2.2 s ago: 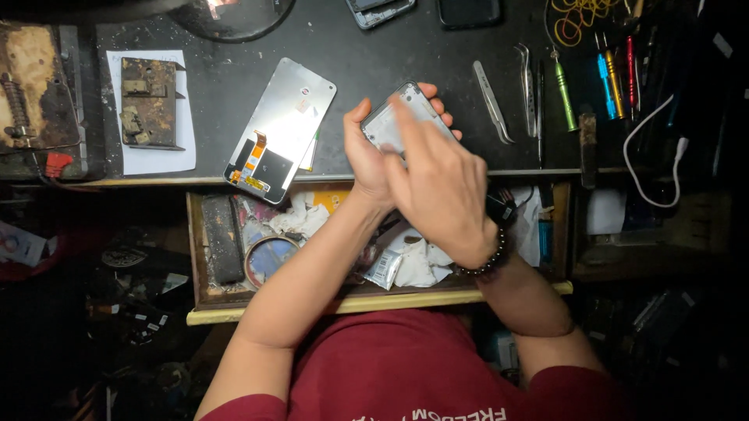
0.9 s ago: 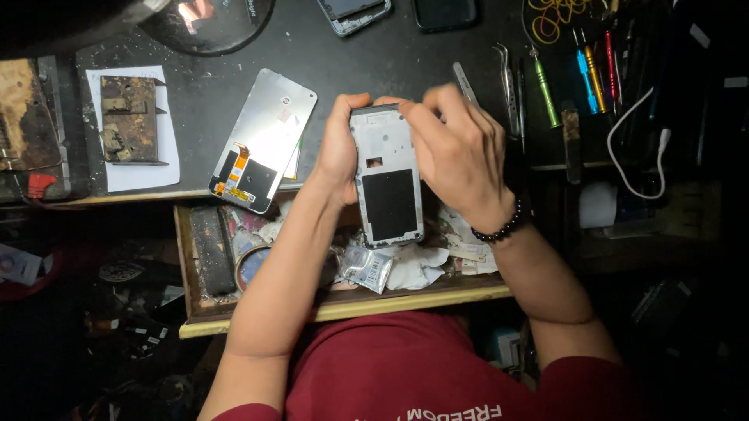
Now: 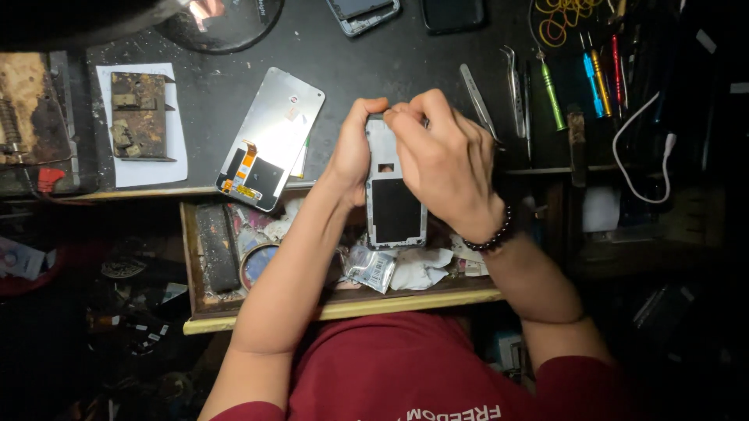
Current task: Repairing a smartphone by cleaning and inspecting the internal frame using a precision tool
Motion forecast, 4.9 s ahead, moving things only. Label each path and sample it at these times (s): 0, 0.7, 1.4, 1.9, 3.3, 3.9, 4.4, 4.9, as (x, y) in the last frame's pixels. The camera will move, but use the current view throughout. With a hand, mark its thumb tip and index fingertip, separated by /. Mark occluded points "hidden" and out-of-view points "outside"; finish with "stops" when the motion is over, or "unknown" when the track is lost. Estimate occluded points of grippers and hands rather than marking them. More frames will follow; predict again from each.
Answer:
silver smartphone frame: (396, 180) (399, 179) (398, 177) (395, 179) (398, 174) (396, 179) (397, 150) (410, 147)
thin metal precision tool: hidden hidden hidden hidden hidden hidden (392, 126) (376, 123)
left hand: (387, 103)/(403, 128) (388, 98)/(426, 115) (384, 95)/(427, 114) (386, 98)/(404, 125) (379, 91)/(422, 105) (385, 103)/(404, 122) (362, 96)/(409, 89) (352, 114)/(406, 91)
right hand: (405, 121)/(391, 123) (430, 121)/(421, 122) (440, 123)/(434, 122) (413, 121)/(402, 121) (437, 137)/(421, 132) (401, 113)/(397, 118) (396, 125)/(388, 114) (381, 127)/(378, 118)

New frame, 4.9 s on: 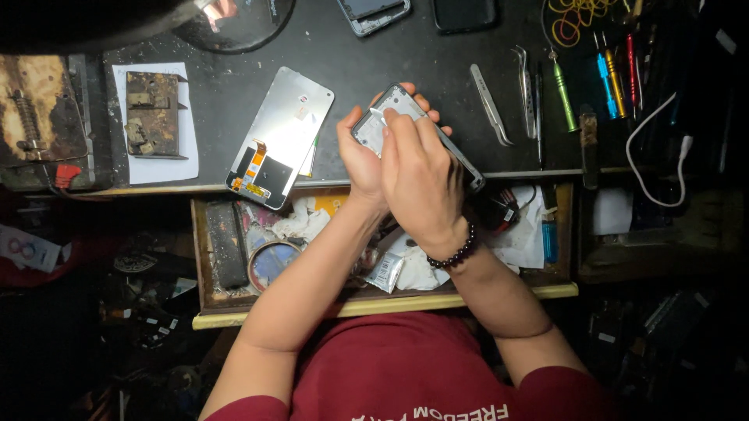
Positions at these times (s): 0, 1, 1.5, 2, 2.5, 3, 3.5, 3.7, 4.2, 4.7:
silver smartphone frame: (418, 146) (417, 147) (413, 149) (412, 175) (404, 182) (409, 181) (409, 182) (409, 182) (410, 182) (405, 188)
thin metal precision tool: (384, 122) (379, 127) (373, 133) hidden hidden hidden hidden hidden hidden (471, 81)
left hand: (360, 112)/(414, 90) (361, 113)/(413, 93) (370, 108)/(428, 98) (386, 100)/(431, 111) (399, 100)/(404, 138) (405, 97)/(406, 135) (402, 94)/(406, 133) (402, 95)/(408, 132) (406, 107)/(411, 136) (418, 118)/(447, 159)
right hand: (389, 126)/(386, 117) (388, 132)/(385, 120) (384, 142)/(374, 134) (402, 124)/(395, 117) (405, 130)/(401, 131) (410, 131)/(405, 134) (409, 132)/(402, 131) (403, 133)/(402, 136) (418, 116)/(415, 119) (418, 113)/(406, 119)

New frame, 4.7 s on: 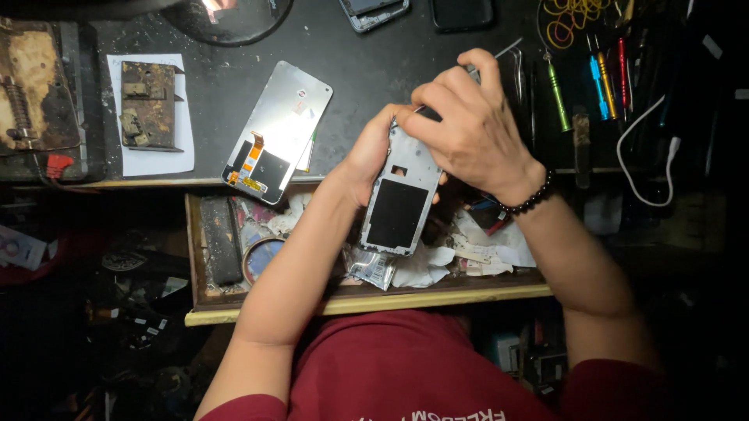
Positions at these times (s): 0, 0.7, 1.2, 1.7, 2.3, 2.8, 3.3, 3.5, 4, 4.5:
silver smartphone frame: (403, 182) (407, 175) (409, 170) (407, 162) (403, 159) (407, 163) (409, 163) stops
thin metal precision tool: (470, 75) (391, 133) (407, 137) (394, 175) hidden hidden hidden hidden hidden hidden
left hand: (416, 113)/(445, 153) (394, 93)/(400, 127) (386, 91)/(439, 110) (377, 88)/(438, 101) (374, 88)/(435, 100) (378, 92)/(437, 106) (379, 94)/(438, 108) stops
right hand: (418, 106)/(406, 112) (399, 130)/(404, 145) (412, 141)/(401, 132) (396, 180)/(385, 170) (389, 180)/(379, 173) (390, 176)/(377, 168) (388, 160)/(376, 145) (389, 163)/(375, 148) (392, 170)/(378, 158) (392, 162)/(380, 154)

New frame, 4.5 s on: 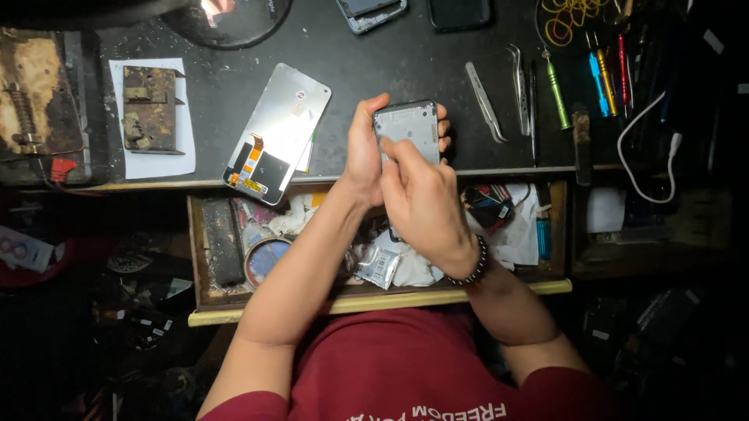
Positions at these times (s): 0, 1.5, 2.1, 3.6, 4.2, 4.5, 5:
thin metal precision tool: hidden (401, 158) (395, 154) hidden (368, 264) (374, 229) (387, 164)
left hand: (382, 97)/(439, 110) (384, 97)/(438, 110) (387, 97)/(437, 108) (382, 83)/(441, 112) (373, 74)/(446, 100) (371, 74)/(445, 100) (374, 83)/(438, 100)
right hand: (391, 162)/(379, 154) (386, 151)/(384, 136) (388, 150)/(375, 141) (407, 221)/(402, 215) (366, 273)/(373, 258) (386, 245)/(375, 226) (389, 170)/(381, 142)

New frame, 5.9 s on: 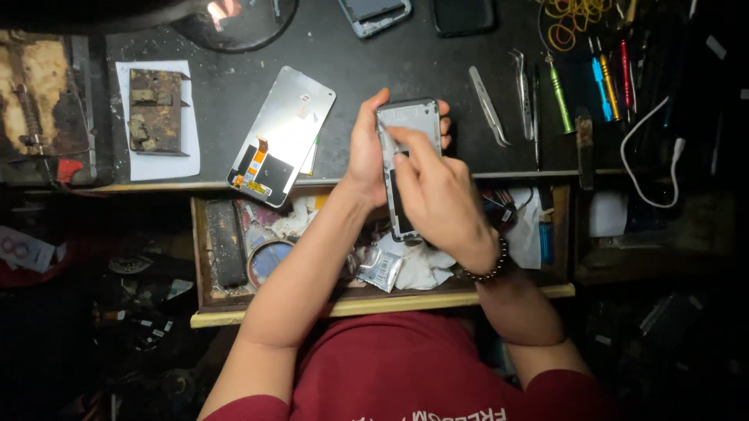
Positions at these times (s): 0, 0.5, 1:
thin metal precision tool: (396, 144) (407, 123) (393, 120)
left hand: (381, 91)/(441, 106) (384, 97)/(420, 124) (386, 95)/(422, 120)
right hand: (400, 152)/(385, 130) (411, 124)/(399, 102) (409, 128)/(395, 120)

